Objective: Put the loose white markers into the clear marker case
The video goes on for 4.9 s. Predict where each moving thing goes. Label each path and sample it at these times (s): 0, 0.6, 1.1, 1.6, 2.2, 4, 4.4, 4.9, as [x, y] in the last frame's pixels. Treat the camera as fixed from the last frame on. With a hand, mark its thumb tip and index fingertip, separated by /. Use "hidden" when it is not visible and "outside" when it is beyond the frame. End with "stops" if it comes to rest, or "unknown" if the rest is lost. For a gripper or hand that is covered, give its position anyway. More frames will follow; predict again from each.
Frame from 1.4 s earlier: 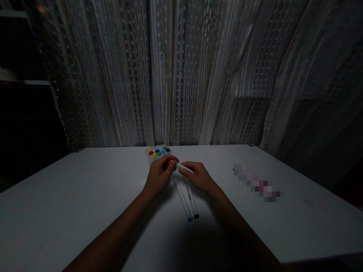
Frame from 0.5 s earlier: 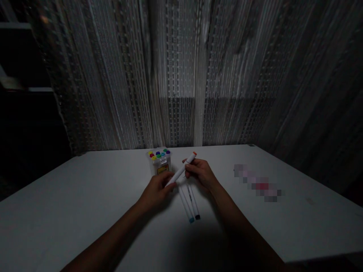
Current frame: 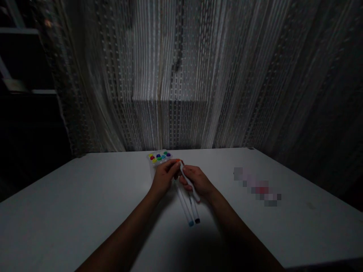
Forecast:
white marker with orange ends: [189, 182] [184, 189] [183, 191] [186, 189] [184, 184] [177, 176] stops
left hand: [181, 162]/[183, 163] [176, 164]/[176, 166] [176, 166]/[176, 169] [176, 168]/[177, 170] [180, 187]/[181, 189] [183, 173]/[186, 176] [182, 175]/[184, 179] [184, 176]/[185, 179]
right hand: [183, 167]/[179, 174] [175, 167]/[174, 176] [173, 167]/[173, 175] [174, 175]/[176, 181] [180, 189]/[183, 187] [180, 170]/[182, 174] stops

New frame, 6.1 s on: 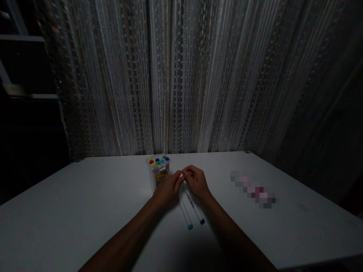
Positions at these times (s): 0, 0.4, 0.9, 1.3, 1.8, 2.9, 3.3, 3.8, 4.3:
white marker with orange ends: [179, 179] [177, 181] [178, 181] [177, 183] [175, 185] [168, 189] stops
left hand: [183, 177]/[185, 179] [182, 180]/[184, 175] [182, 180]/[184, 177] [182, 183]/[181, 184] [181, 186]/[180, 186] [179, 187]/[180, 185] [179, 187]/[179, 187] stops
right hand: [182, 170]/[183, 175] [189, 166]/[188, 169] [182, 172]/[182, 175] [179, 176]/[179, 180] [178, 179]/[179, 185] [177, 181]/[177, 185] stops

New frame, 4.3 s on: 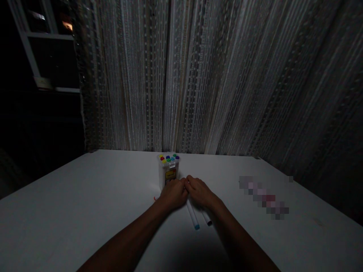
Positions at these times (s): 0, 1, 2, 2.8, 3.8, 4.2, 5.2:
white marker with orange ends: [175, 187] [174, 188] [175, 188] [174, 188] [189, 184] [194, 179] [174, 145]
left hand: [187, 187]/[187, 187] [187, 187]/[187, 188] [186, 189]/[185, 187] [186, 188]/[186, 188] [191, 181]/[191, 182] [190, 180]/[190, 179] [164, 155]/[166, 152]
right hand: [185, 181]/[185, 186] [184, 181]/[184, 186] [184, 181]/[186, 189] [184, 181]/[186, 189] [189, 174]/[192, 180] [198, 167]/[200, 173] [172, 149]/[173, 151]

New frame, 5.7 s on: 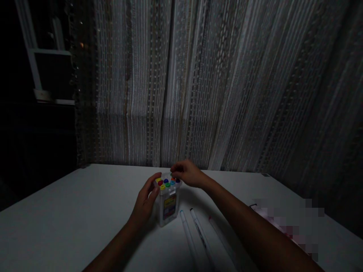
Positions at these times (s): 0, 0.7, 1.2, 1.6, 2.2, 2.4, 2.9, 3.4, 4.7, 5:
white marker with orange ends: [174, 180] [184, 175] [224, 226] [216, 264] stops
white marker with black ends: [202, 240] [202, 240] [202, 240] [202, 240] [202, 240] [203, 245] [210, 201] [176, 169] [201, 231] [201, 233]
white marker with pink ends: [225, 245] [225, 245] [225, 245] [225, 245] [219, 253] [222, 262] stops
left hand: [159, 184]/[160, 173] [167, 181]/[169, 171] [166, 190]/[163, 176] [168, 193]/[162, 176] stops
right hand: [173, 174]/[169, 173] [178, 159]/[178, 162] [217, 180]/[217, 187] [212, 212]/[216, 211] [204, 215]/[209, 218] [197, 232]/[202, 230] [206, 192]/[209, 196] [174, 169]/[175, 170] [193, 211]/[199, 209] [196, 208]/[202, 207]

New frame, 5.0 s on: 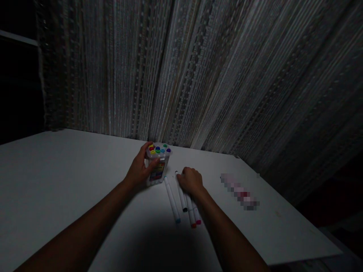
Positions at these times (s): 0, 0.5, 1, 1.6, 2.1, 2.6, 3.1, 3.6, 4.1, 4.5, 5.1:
right hand: [179, 174]/[184, 174] [181, 178]/[184, 177] [181, 179]/[184, 178] [183, 175]/[185, 177] [180, 175]/[182, 178] [168, 188]/[173, 186] [167, 185]/[174, 185] [186, 176]/[189, 178] [185, 181]/[187, 178] [181, 175]/[181, 173] [176, 178]/[177, 180]

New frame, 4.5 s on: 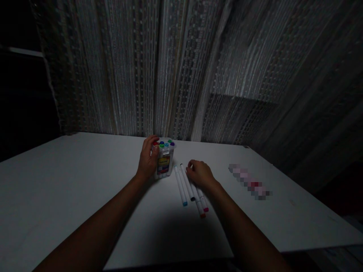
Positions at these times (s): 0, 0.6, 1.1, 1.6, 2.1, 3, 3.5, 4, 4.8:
white marker with pink ends: [201, 195] [201, 195] [201, 195] [201, 195] [198, 191] [162, 137] [154, 134] [159, 132] hidden
right hand: [188, 168]/[188, 167] [183, 171]/[185, 173] [176, 178]/[181, 179] [183, 172]/[189, 174] [193, 181]/[196, 176] [179, 140]/[174, 138] [166, 137]/[164, 139] [164, 140]/[161, 139] [158, 139]/[159, 143]

